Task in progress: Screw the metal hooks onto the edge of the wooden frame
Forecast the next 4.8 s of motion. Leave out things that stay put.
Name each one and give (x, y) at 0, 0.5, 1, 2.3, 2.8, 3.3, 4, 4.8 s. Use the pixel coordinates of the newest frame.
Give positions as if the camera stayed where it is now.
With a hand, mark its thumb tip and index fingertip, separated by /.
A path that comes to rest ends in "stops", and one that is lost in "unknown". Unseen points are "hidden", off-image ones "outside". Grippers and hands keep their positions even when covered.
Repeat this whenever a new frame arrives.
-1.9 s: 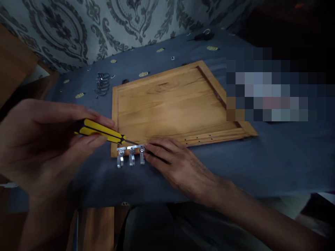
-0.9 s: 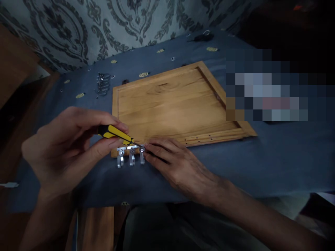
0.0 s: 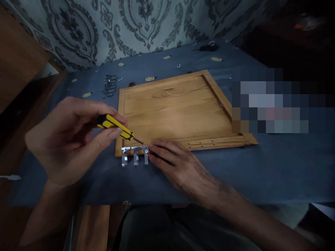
yellow and black screwdriver: (121, 129) (126, 132) (129, 133) hidden (131, 134) (132, 135) (127, 128) (121, 119)
left hand: (116, 125)/(115, 109) (124, 129)/(132, 121) (129, 129)/(130, 124) unknown
right hand: (160, 166)/(144, 159) (160, 164)/(144, 157) (158, 165)/(144, 156) (157, 162)/(146, 157) (159, 166)/(143, 157) (157, 160)/(146, 156) (158, 161)/(145, 156) (156, 160)/(147, 156)

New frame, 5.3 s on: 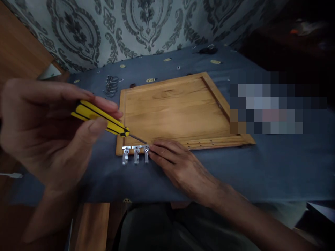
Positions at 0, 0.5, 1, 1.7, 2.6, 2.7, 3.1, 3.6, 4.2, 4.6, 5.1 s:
yellow and black screwdriver: (111, 124) (131, 131) (132, 131) (132, 134) (132, 131) (132, 131) (133, 132) (136, 134) (122, 127) (120, 125) (111, 120)
left hand: (108, 116)/(106, 101) (133, 129)/(137, 122) (133, 129)/(137, 122) (134, 132)/(134, 125) (134, 131)/(136, 119) (133, 129)/(136, 119) (135, 131)/(141, 122) (138, 136)/(147, 122) (126, 126)/(116, 104) (126, 125)/(117, 104) (110, 110)/(94, 92)
right hand: (156, 161)/(146, 155) (157, 161)/(146, 155) (157, 162)/(146, 155) (159, 166)/(145, 155) (158, 163)/(145, 155) (157, 163)/(145, 155) (159, 165)/(144, 155) (158, 164)/(144, 155) (159, 162)/(147, 155) (159, 160)/(148, 154) (175, 146)/(166, 141)

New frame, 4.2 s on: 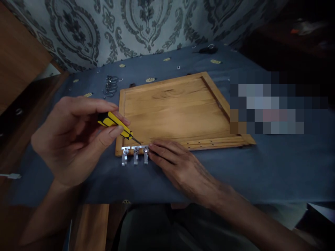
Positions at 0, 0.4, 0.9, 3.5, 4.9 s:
yellow and black screwdriver: (120, 127) (118, 126) (105, 121) (87, 105) hidden
left hand: (124, 126)/(114, 104) (124, 125)/(115, 104) (108, 110)/(91, 91) (99, 99)/(89, 88) unknown
right hand: (159, 162)/(146, 155) (159, 161)/(148, 155) (174, 146)/(166, 141) (143, 119)/(144, 111) (152, 128)/(150, 119)

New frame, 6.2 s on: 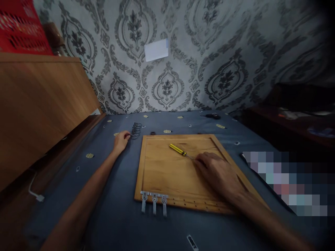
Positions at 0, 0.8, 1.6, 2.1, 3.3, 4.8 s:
silver metal hook: (133, 137) (133, 140) (152, 148) (170, 177) (174, 207) (173, 208)
left hand: (132, 134)/(130, 131) (130, 138)/(129, 134) (148, 146)/(148, 144) (169, 174)/(169, 169) (171, 191)/(170, 197) (174, 196)/(170, 200)
right hand: (196, 159)/(196, 165) (196, 160)/(196, 163) (191, 162)/(186, 159) (177, 187)/(173, 187) (176, 220)/(177, 230) (178, 220)/(177, 217)

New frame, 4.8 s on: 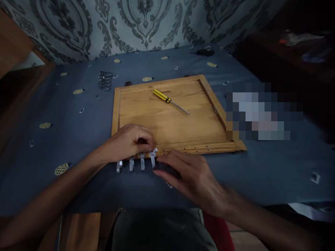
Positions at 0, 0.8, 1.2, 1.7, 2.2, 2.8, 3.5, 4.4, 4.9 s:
left hand: (154, 148)/(149, 153) (152, 147)/(150, 153) (153, 147)/(150, 153) (154, 148)/(150, 154) (155, 147)/(150, 154) (154, 147)/(149, 153) (155, 146)/(150, 154) (151, 139)/(149, 147) (148, 145)/(150, 150)
right hand: (155, 170)/(156, 166) (154, 167)/(156, 175) (155, 167)/(155, 174) (155, 167)/(155, 175) (156, 169)/(155, 175) (156, 170)/(156, 178) (170, 160)/(159, 158) (167, 157)/(158, 157) (167, 158)/(158, 157)

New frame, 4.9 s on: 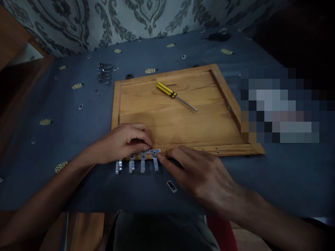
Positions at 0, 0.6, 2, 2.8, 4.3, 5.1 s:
left hand: (149, 145)/(152, 151) (159, 182)/(152, 158) (160, 170)/(148, 161) (164, 169)/(149, 162) (135, 142)/(135, 155) (141, 179)/(139, 158)

